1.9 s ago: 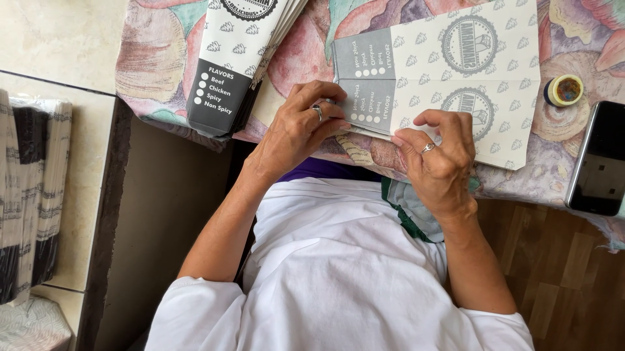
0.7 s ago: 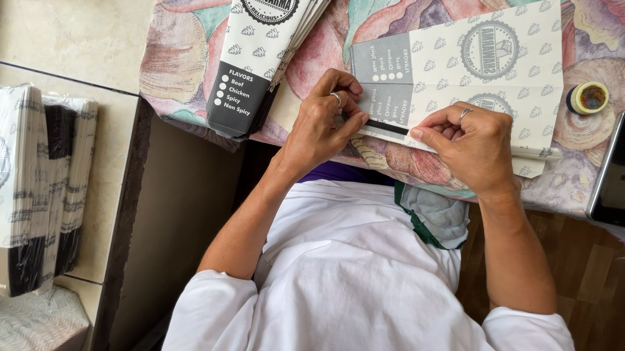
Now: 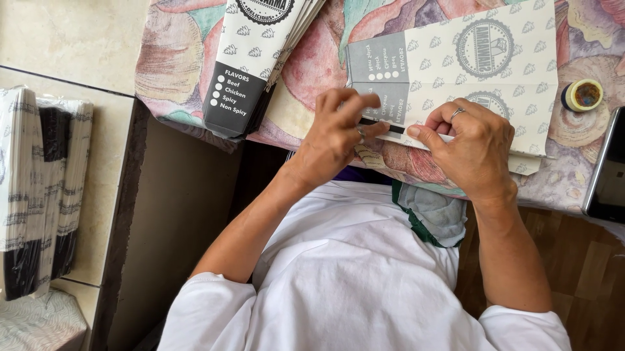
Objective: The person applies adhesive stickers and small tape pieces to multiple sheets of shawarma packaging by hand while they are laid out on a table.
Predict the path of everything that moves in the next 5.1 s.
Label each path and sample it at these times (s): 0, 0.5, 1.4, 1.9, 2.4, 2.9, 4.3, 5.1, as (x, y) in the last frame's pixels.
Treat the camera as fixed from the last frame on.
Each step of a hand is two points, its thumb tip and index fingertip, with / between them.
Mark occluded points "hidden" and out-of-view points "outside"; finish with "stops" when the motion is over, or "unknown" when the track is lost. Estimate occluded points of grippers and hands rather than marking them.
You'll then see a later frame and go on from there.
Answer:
small dark jar with pale yellow lid: (583, 96) (583, 96) (583, 96) (583, 96) (583, 96) (583, 96) (583, 96) (506, 154)
left hand: (370, 128)/(385, 127) (377, 156)/(398, 130) (390, 191)/(428, 132) (394, 191)/(441, 135) (395, 193)/(447, 135) (390, 190)/(446, 136) (395, 182)/(448, 135) (388, 181)/(437, 133)
right hand: (407, 127)/(435, 132) (435, 137)/(450, 134) (462, 143)/(475, 142) (462, 142)/(472, 139) (486, 148)/(498, 149) (482, 146)/(502, 150) (561, 147)/(566, 141) (481, 164)/(493, 149)

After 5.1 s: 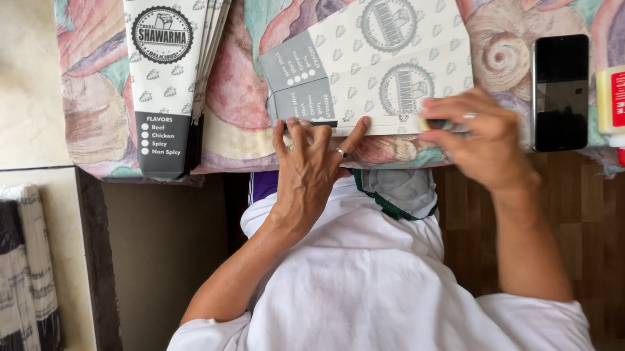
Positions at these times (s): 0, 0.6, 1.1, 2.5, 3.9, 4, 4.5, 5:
printed shawarma wrapper sheet: (373, 68) (374, 71) (372, 70) (361, 72) (367, 73) (365, 72) (364, 78) (364, 79)
small dark jar with pale yellow lid: (435, 122) (463, 117) (398, 128) hidden hidden hidden hidden hidden
left hand: (343, 176)/(366, 120) (341, 173)/(366, 120) (336, 168)/(351, 123) (363, 142)/(360, 134) (307, 128)/(312, 110) (355, 138)/(360, 120) (321, 128)/(317, 107) (253, 128)/(252, 113)
right hand: (416, 137)/(420, 121) (438, 130)/(448, 114) (384, 139)/(389, 124) (365, 137)/(368, 128) (367, 135)/(369, 129) (370, 130)/(372, 131) (366, 135)/(368, 131) (365, 143)/(366, 129)

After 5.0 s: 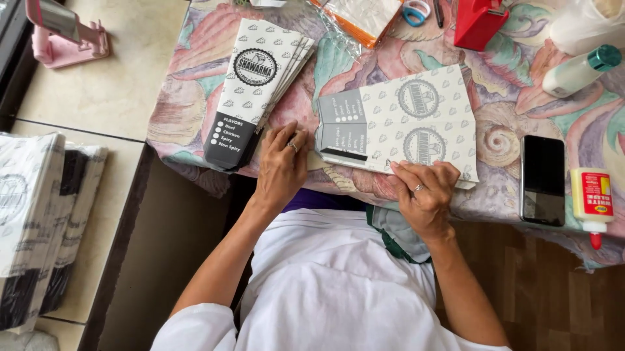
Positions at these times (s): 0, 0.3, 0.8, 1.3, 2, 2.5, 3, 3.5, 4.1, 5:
printed shawarma wrapper sheet: (398, 125) (406, 119) (407, 119) (402, 121) (400, 109) (456, 78) (394, 114) (396, 119) (395, 133) (399, 133)
left hand: (304, 142)/(307, 130) (327, 149)/(338, 142) (325, 148)/(321, 158) (324, 150)/(322, 159) (373, 175)/(371, 169) (372, 182)/(369, 160) (380, 180)/(370, 141) (386, 181)/(370, 142) (386, 181)/(362, 175) (335, 130)/(337, 140)
right hand: (390, 173)/(392, 162) (389, 174)/(396, 160) (392, 169)/(397, 162) (393, 166)/(397, 159) (393, 155)/(396, 156) (456, 103)/(458, 111) (376, 147)/(380, 148) (401, 75)/(399, 70) (384, 148)/(386, 149) (381, 151)/(386, 153)

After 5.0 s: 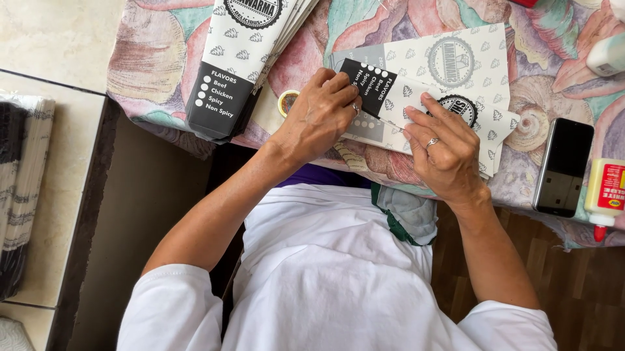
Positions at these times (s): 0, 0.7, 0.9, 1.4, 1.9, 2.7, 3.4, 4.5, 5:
small dark jar with pale yellow lid: (289, 103) (289, 103) (289, 103) (289, 103) (289, 103) (289, 103) (289, 103) (361, 66) (468, 91)
left hand: (349, 97)/(350, 109) (358, 100)/(348, 108) (358, 101)/(354, 106) (356, 108)/(356, 112) (365, 101)/(358, 109) (376, 118)/(391, 111) (384, 192)/(403, 126) (377, 161)/(409, 119) (384, 173)/(410, 120)
right hand: (403, 128)/(407, 131) (457, 146)/(459, 144) (461, 148)/(460, 146) (472, 138)/(468, 148) (476, 153)/(477, 155) (461, 165)/(466, 151) (405, 133)/(408, 115) (349, 78)/(350, 63) (454, 100)/(458, 90)

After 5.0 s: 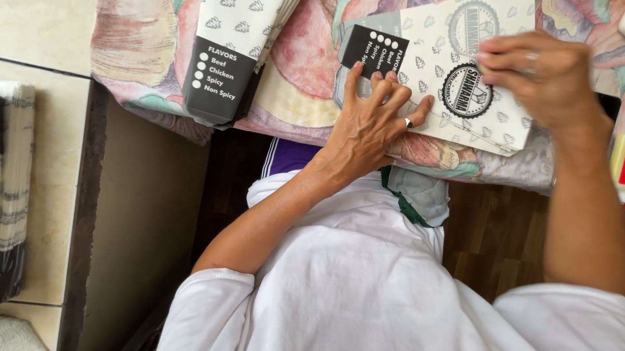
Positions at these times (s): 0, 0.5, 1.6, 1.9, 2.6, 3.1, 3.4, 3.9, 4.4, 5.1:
printed shawarma wrapper sheet: (439, 83) (443, 87) (449, 83) (451, 84) (457, 88) (457, 86) (435, 20) (254, 1) (252, 18) (252, 18)
printed shawarma wrapper sheet: (449, 41) (449, 41) (449, 41) (449, 41) (449, 41) (449, 41) (449, 41) (449, 41) (449, 41) (454, 72)
small dark jar with pale yellow lid: (490, 64) hidden (512, 122) (370, 42) (551, 92) (569, 98) (571, 95) (574, 94) (584, 96) (584, 96)
left hand: (397, 156)/(429, 98) (398, 157)/(433, 98) (403, 159)/(447, 105) (398, 157)/(444, 108) (411, 122)/(447, 106) (398, 98)/(452, 103) (358, 37)/(399, 8) (281, 60)/(218, 30) (342, 90)/(326, 40) (361, 122)/(365, 60)
right hand: (475, 75)/(481, 63) (381, 61)/(382, 45) (494, 126)/(506, 112) (355, 52)/(356, 38) (548, 94)/(558, 79) (561, 113)/(569, 87) (559, 101)/(568, 85) (560, 98)/(567, 86) (509, 135)/(533, 122) (489, 157)/(527, 129)

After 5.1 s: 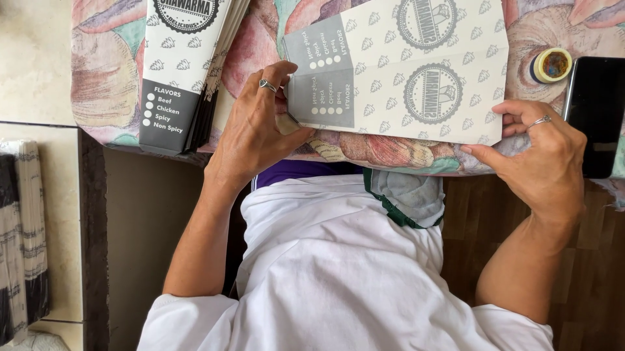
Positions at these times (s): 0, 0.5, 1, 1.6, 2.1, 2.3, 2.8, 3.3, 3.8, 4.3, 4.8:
left hand: (309, 129)/(293, 69) (316, 127)/(299, 87) (319, 128)/(300, 96) (318, 129)/(299, 94) (318, 127)/(300, 94) (317, 122)/(298, 95) (320, 119)/(300, 94) (318, 118)/(301, 95) (319, 116)/(300, 94) (322, 119)/(303, 95) (318, 123)/(312, 118)
right hand: (465, 145)/(500, 110) (461, 149)/(495, 113) (420, 130)/(427, 126) (419, 132)/(426, 128) (424, 123)/(428, 124) (426, 122)/(430, 126) (416, 124)/(426, 126) (399, 125)/(409, 127) (402, 111)/(412, 126) (394, 124)/(398, 128) (392, 120)/(397, 125)

